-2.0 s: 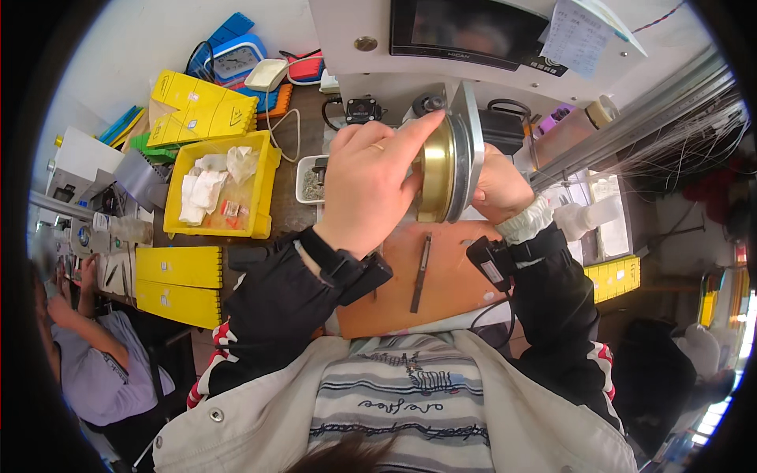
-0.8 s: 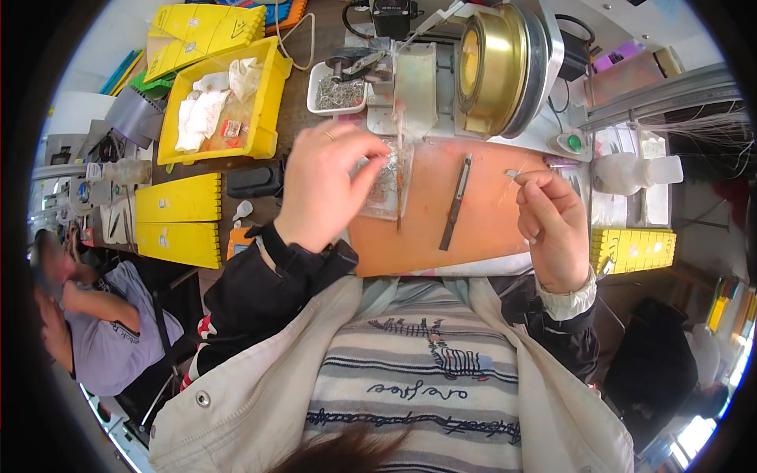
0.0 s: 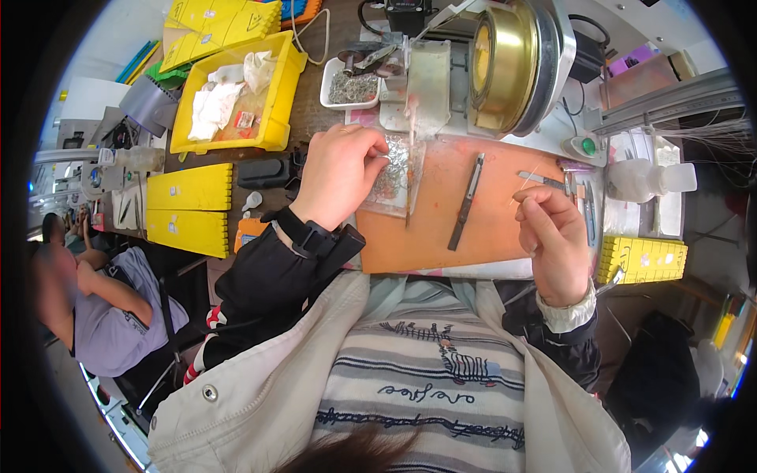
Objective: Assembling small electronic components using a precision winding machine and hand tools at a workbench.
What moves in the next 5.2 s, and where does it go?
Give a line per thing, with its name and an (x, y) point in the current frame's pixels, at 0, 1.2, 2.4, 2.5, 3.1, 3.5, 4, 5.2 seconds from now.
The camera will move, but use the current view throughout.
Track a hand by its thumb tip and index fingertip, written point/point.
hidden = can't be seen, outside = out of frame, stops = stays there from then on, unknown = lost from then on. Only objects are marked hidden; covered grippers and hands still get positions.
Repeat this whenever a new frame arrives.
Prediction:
tiny metal component: (388, 156) (383, 158) (380, 142) (382, 146) (363, 121) (331, 61) (370, 34) (407, 56)
left hand: (381, 161)/(379, 151) (366, 166)/(366, 157) (353, 152)/(357, 132) (356, 153)/(360, 131) (348, 128)/(346, 114) (310, 65)/(308, 54) (357, 37)/(353, 23) (390, 60)/(392, 49)
right hand: (528, 203)/(519, 196) (394, 170)/(396, 150) (399, 159)/(383, 147) (399, 160)/(382, 144) (422, 123)/(404, 109) (414, 57)/(409, 54) (433, 52)/(430, 52) (415, 91)/(410, 87)

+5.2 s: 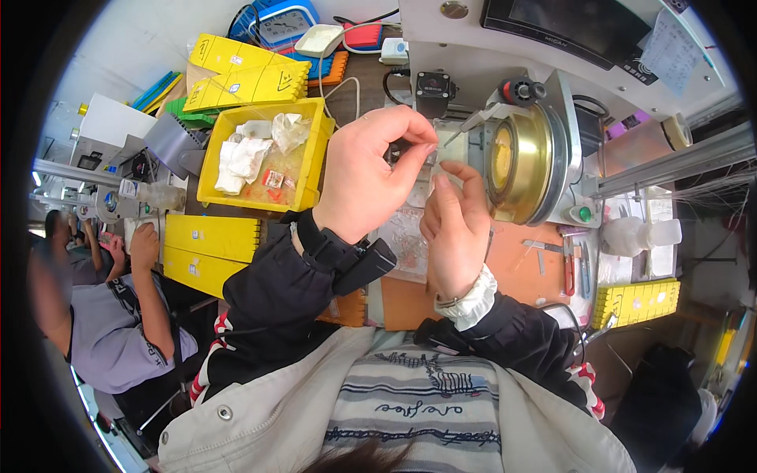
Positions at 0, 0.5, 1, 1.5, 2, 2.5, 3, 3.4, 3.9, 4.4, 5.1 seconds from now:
left hand: (423, 149)/(426, 140) (425, 145)/(432, 139) (427, 143)/(432, 137) (422, 148)/(436, 133) (411, 212)/(371, 138) (372, 177)/(377, 124) (490, 110)/(515, 53) (534, 108)/(543, 77) (490, 127)/(499, 124) (437, 108)/(444, 113) (320, 239)/(322, 236)
right hand: (442, 177)/(437, 170) (450, 149)/(444, 153) (449, 149)/(442, 155) (444, 150)/(448, 153) (442, 154)/(449, 158) (444, 174)/(441, 168) (491, 273)/(485, 242) (492, 273)/(487, 242) (506, 285)/(501, 253) (576, 261)/(580, 237) (525, 257)/(533, 261)

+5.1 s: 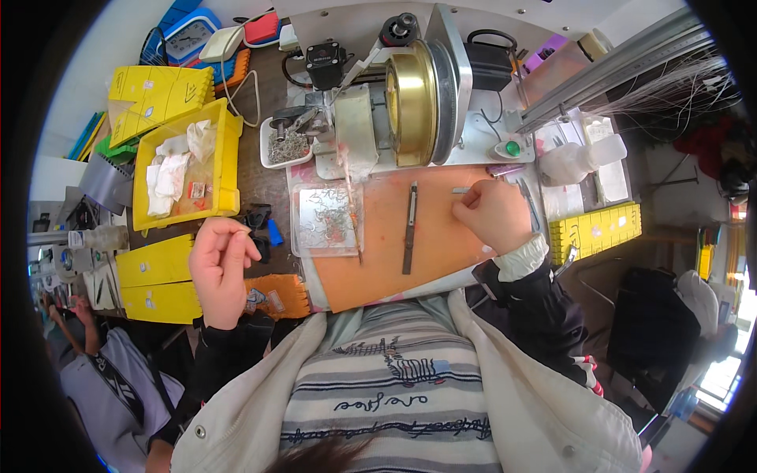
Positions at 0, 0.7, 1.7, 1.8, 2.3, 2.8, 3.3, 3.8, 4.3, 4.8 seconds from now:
left hand: (241, 234)/(243, 231) (293, 251)/(290, 230) (365, 310)/(377, 275) (362, 310)/(373, 274) (358, 203)/(373, 196) (311, 204)/(290, 172) (324, 170)/(321, 159) (326, 148)/(321, 80) (326, 140)/(331, 85) (332, 137)/(333, 89)
right hand: (460, 207)/(471, 210) (479, 229)/(488, 228) (494, 224)/(501, 223) (505, 258)/(510, 255) (393, 268)/(392, 261) (354, 227)/(342, 218) (343, 217)/(324, 211) (330, 186)/(316, 181) (324, 185)/(312, 177) (323, 182)/(312, 175)

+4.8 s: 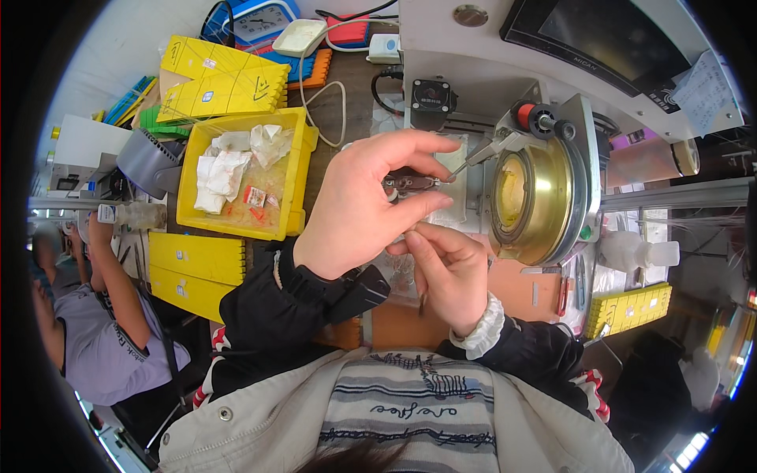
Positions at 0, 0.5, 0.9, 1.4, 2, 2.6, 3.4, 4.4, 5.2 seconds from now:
left hand: (433, 201)/(445, 147) (434, 200)/(449, 152) (433, 196)/(448, 148) (434, 197)/(453, 153) (430, 203)/(448, 165) (435, 201)/(448, 161) (437, 194)/(456, 155) (431, 202)/(463, 151) (431, 195)/(466, 153)
right hand: (410, 239)/(396, 225) (412, 238)/(398, 225) (413, 232)/(400, 220) (414, 233)/(401, 223) (412, 240)/(400, 229) (417, 236)/(404, 223) (424, 233)/(410, 221) (421, 247)/(410, 231) (422, 244)/(410, 230)

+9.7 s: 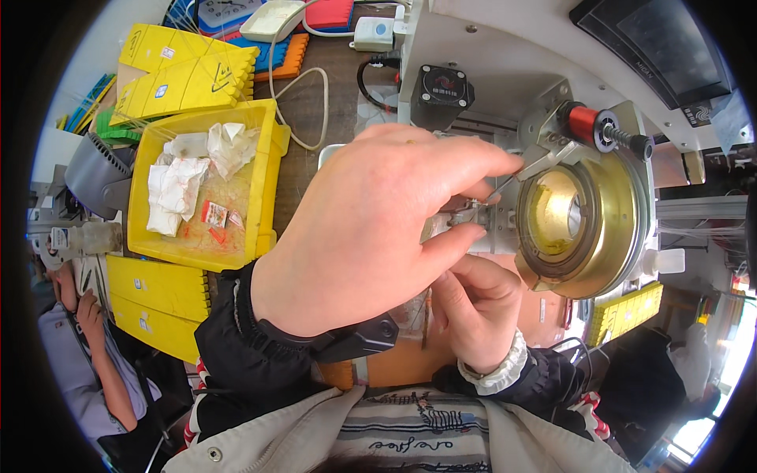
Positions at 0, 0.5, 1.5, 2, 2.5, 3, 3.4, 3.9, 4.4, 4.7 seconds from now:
left hand: (453, 220)/(505, 161) (454, 218)/(505, 159) (459, 216)/(500, 154) (454, 228)/(502, 160) (483, 227)/(527, 173) (469, 218)/(508, 158) (482, 213)/(518, 154) (476, 225)/(510, 164) (482, 219)/(515, 154) (486, 214)/(517, 149)
right hand: (432, 276)/(414, 258) (431, 271)/(412, 257) (446, 246)/(419, 240) (432, 284)/(415, 268) (444, 271)/(430, 255) (444, 277)/(429, 260) (449, 270)/(436, 258) stops

